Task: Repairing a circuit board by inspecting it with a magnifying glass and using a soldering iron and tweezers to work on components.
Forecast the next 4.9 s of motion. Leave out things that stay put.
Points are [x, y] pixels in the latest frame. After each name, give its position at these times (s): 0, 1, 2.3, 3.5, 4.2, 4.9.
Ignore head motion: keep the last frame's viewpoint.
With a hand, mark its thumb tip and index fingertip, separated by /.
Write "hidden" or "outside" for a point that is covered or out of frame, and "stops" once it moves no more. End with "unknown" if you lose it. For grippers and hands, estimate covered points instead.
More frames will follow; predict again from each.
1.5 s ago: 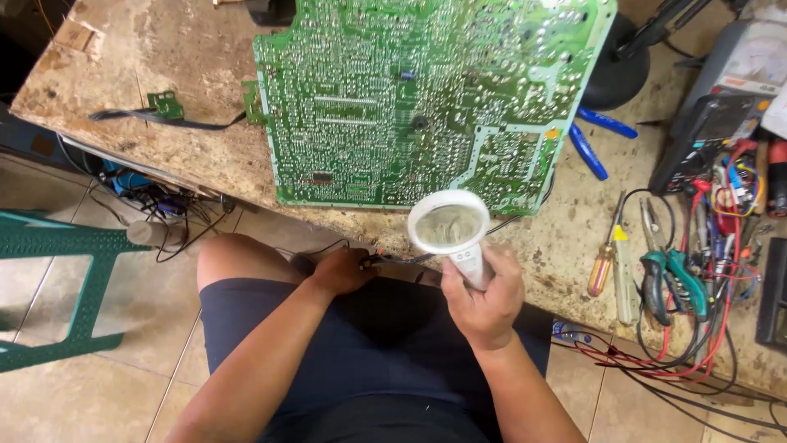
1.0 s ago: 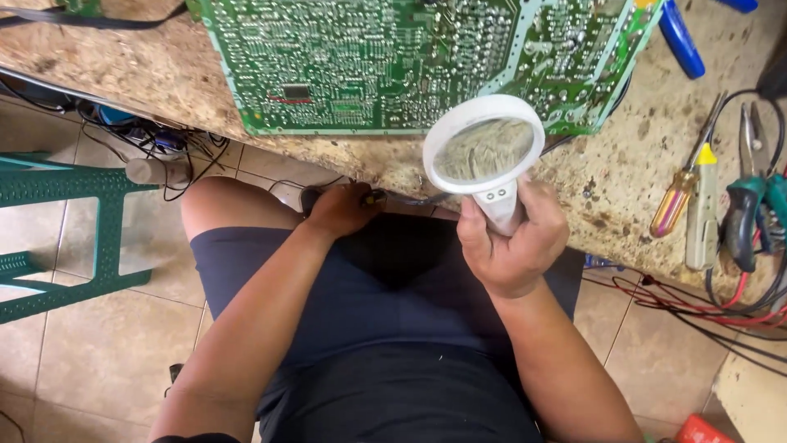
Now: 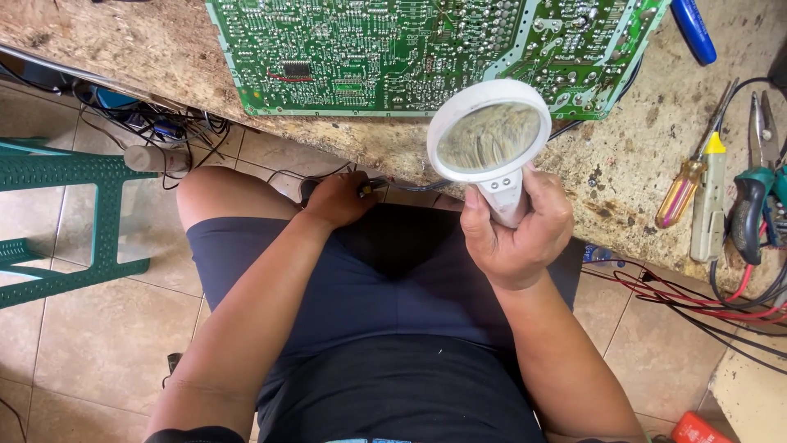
white magnifying glass: [494, 155] [486, 145] [469, 140] [464, 156] [470, 160] [478, 171]
right hand: [474, 191]/[530, 172] [468, 185]/[519, 161] [455, 180]/[506, 153] [452, 193]/[499, 168] [455, 197]/[504, 172] [462, 202]/[511, 177]

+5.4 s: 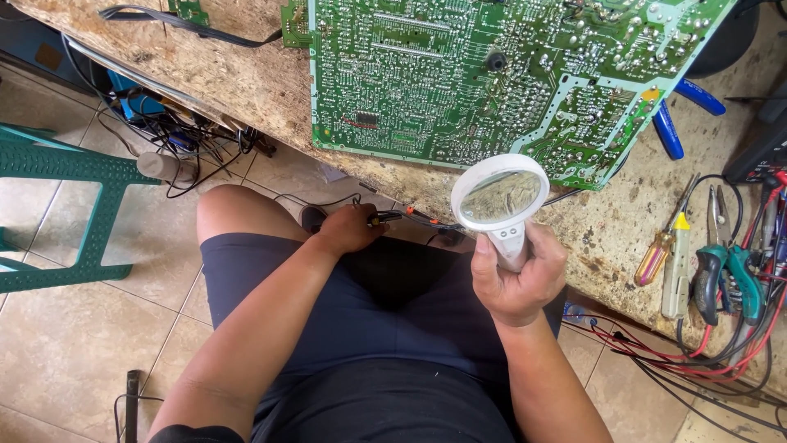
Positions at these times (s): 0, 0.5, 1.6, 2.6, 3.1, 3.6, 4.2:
white magnifying glass: [504, 213] [503, 213] [497, 213] [499, 211] [498, 210] [505, 215] [638, 216]
black desoldering pump with yellow cap: [380, 217] [381, 218] [381, 218] [380, 218] [380, 217] [376, 217] [348, 228]
left hand: [385, 228]/[373, 223] [385, 228]/[374, 222] [385, 228]/[373, 223] [386, 228]/[373, 223] [387, 229]/[373, 223] [378, 227]/[366, 219] [357, 235]/[342, 229]
right hand: [488, 241]/[530, 225] [487, 240]/[528, 224] [485, 240]/[528, 222] [486, 239]/[527, 223] [484, 236]/[525, 220] [493, 243]/[536, 231] [635, 255]/[691, 241]

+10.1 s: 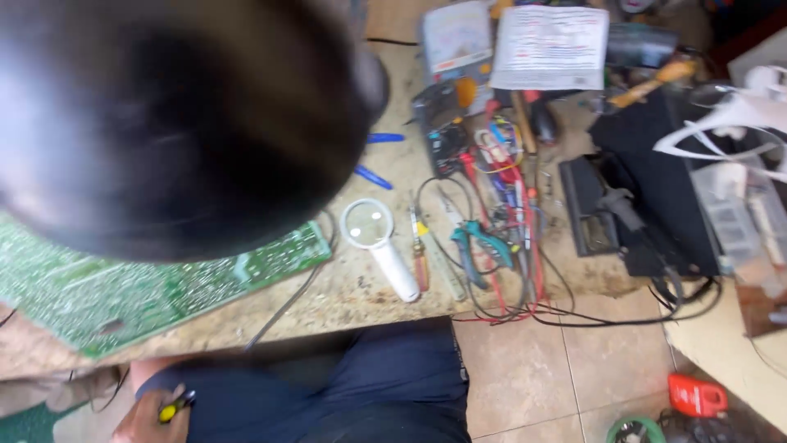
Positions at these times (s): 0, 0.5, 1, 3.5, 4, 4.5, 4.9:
white magnifying glass: [380, 247] [380, 247] [380, 247] [380, 247] [380, 247] [380, 247] [430, 184]
black desoldering pump with yellow cap: [173, 407] [160, 406] outside hidden [72, 360] stops
small clear plastic parts box: hidden [639, 294] [384, 292] [409, 247] [391, 243] [383, 240] [382, 242]
teal-handled needle-nose pliers: [470, 237] [470, 237] [470, 237] [498, 144] stops
left hand: [174, 404]/[175, 401] [190, 400]/[164, 396] outside unknown

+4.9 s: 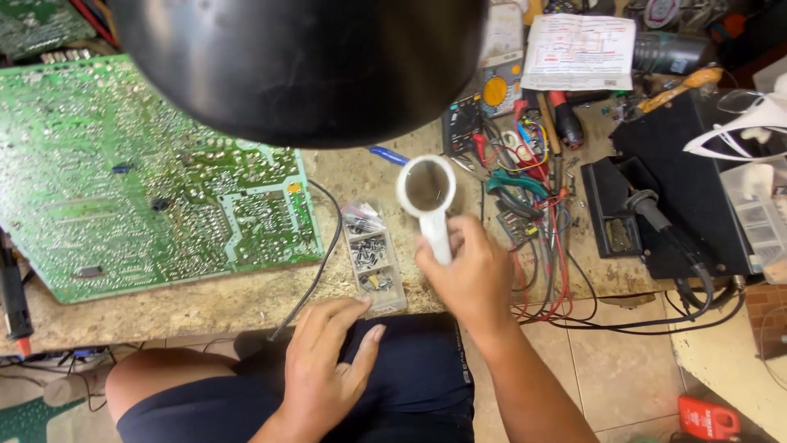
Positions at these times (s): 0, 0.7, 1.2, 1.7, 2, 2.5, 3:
white magnifying glass: [432, 212] [303, 314] [298, 315] [293, 323] [294, 321] [291, 322] [287, 320]
red and grey multimeter probe: [553, 236] [553, 236] [553, 236] [553, 236] [558, 238] [566, 240] [573, 242]
left hand: [379, 327]/[368, 303] [335, 313]/[310, 301] [332, 308]/[308, 300] stops
right hand: [418, 243]/[443, 236] [531, 151]/[540, 131] [424, 126]/[469, 118] [578, 160]/[588, 148] [560, 216]/[554, 207] [535, 244]/[533, 221] [580, 266]/[589, 248]

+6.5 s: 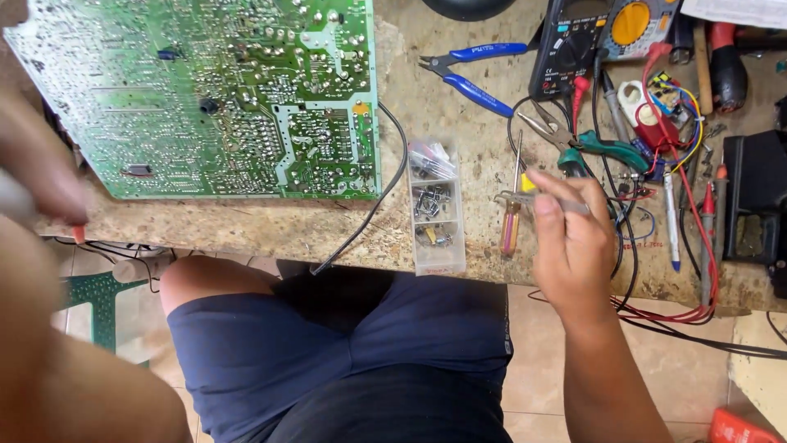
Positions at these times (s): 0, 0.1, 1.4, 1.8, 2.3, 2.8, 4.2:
white magnifying glass: hidden [258, 196] [427, 269] [426, 255] [444, 243] [442, 245] [423, 244]
metal tweezers: [545, 202] [546, 218] [513, 270] [517, 274] [561, 255] [515, 211] [512, 177]
left hand: [135, 76]/[77, 48] [289, 260]/[209, 220] [425, 301]/[399, 263] [425, 291]/[394, 251] [439, 279]/[408, 239] [437, 279]/[408, 241] [431, 279]/[390, 237]
right hand: [548, 196]/[531, 171] [540, 221]/[536, 198] [484, 265]/[487, 247] [488, 266]/[492, 256] [549, 254]/[550, 241] [504, 218]/[506, 204] [509, 180]/[506, 172]

